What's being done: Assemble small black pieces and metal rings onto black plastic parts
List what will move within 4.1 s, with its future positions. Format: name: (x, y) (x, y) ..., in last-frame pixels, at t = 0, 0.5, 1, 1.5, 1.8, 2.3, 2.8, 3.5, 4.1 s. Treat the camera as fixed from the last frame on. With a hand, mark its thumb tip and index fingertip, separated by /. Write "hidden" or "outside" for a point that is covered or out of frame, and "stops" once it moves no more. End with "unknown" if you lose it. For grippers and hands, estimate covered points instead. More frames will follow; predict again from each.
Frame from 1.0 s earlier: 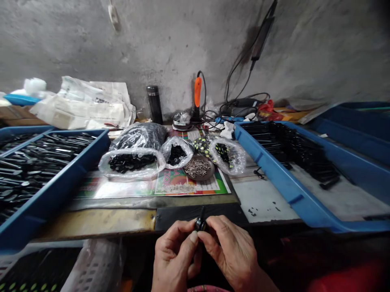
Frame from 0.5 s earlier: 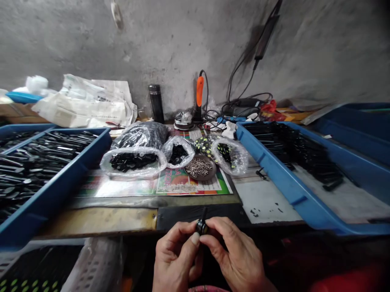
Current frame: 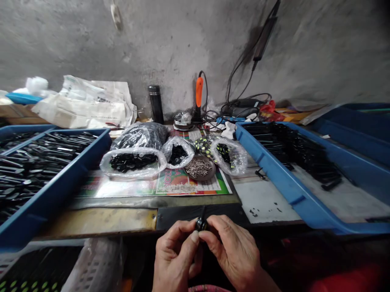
right hand: (208, 233)/(208, 223) (205, 230)/(206, 221) (208, 234)/(208, 224) (207, 232)/(206, 224) (212, 228)/(211, 216) (203, 224)/(206, 199) (210, 218)/(211, 198) (201, 227)/(207, 226) (201, 227)/(203, 228)

